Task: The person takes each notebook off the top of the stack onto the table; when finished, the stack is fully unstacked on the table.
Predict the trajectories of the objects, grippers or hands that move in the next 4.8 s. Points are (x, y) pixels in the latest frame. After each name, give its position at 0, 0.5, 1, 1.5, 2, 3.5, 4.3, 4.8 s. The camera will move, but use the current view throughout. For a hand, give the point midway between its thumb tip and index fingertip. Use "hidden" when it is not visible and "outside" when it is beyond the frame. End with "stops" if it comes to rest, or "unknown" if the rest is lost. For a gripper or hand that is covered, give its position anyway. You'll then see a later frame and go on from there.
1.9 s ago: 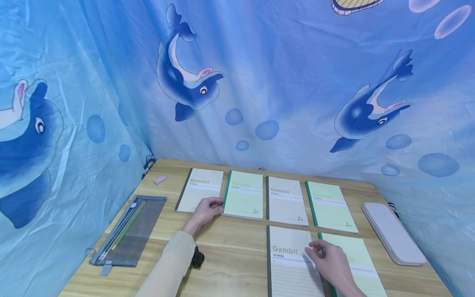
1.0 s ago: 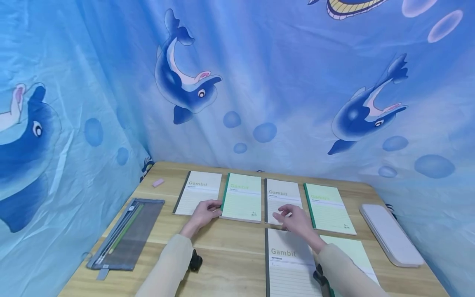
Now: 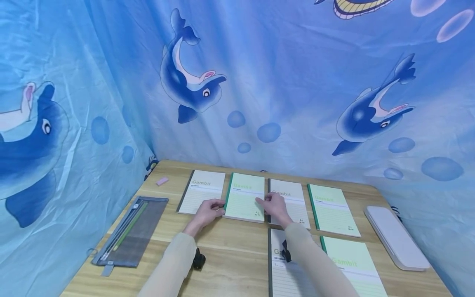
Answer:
green Gambit notebook: (245, 197) (245, 197) (245, 197) (246, 197) (247, 197) (251, 207) (248, 228) (247, 243)
right hand: (257, 199) (255, 204) (256, 203) (258, 203) (259, 202) (266, 210) (263, 231) (262, 246)

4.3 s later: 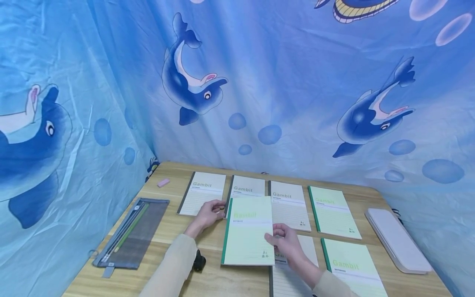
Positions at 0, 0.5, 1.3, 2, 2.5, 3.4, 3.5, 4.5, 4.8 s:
green Gambit notebook: (249, 229) (247, 245) (242, 260) (240, 264) stops
right hand: (263, 233) (262, 248) (258, 266) (255, 273) (255, 275) (262, 261) (264, 252) (262, 212) (259, 212)

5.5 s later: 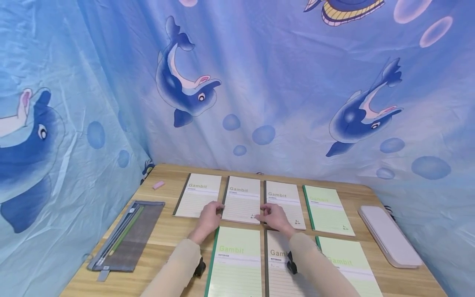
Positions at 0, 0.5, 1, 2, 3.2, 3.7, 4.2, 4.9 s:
beige Gambit notebook: (241, 200) (241, 200) (241, 200) (242, 200) (238, 199) (238, 199) (227, 198) (205, 216)
left hand: (217, 212) (215, 200) (221, 203) (220, 202) (212, 202) (211, 202) (204, 204) (179, 220)

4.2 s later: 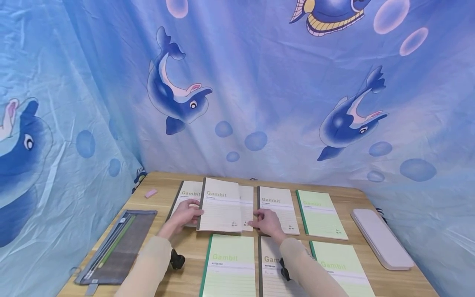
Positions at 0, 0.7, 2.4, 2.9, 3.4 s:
beige Gambit notebook: (220, 205) (198, 223) hidden (172, 267) (172, 267)
left hand: (197, 210) (171, 228) unknown

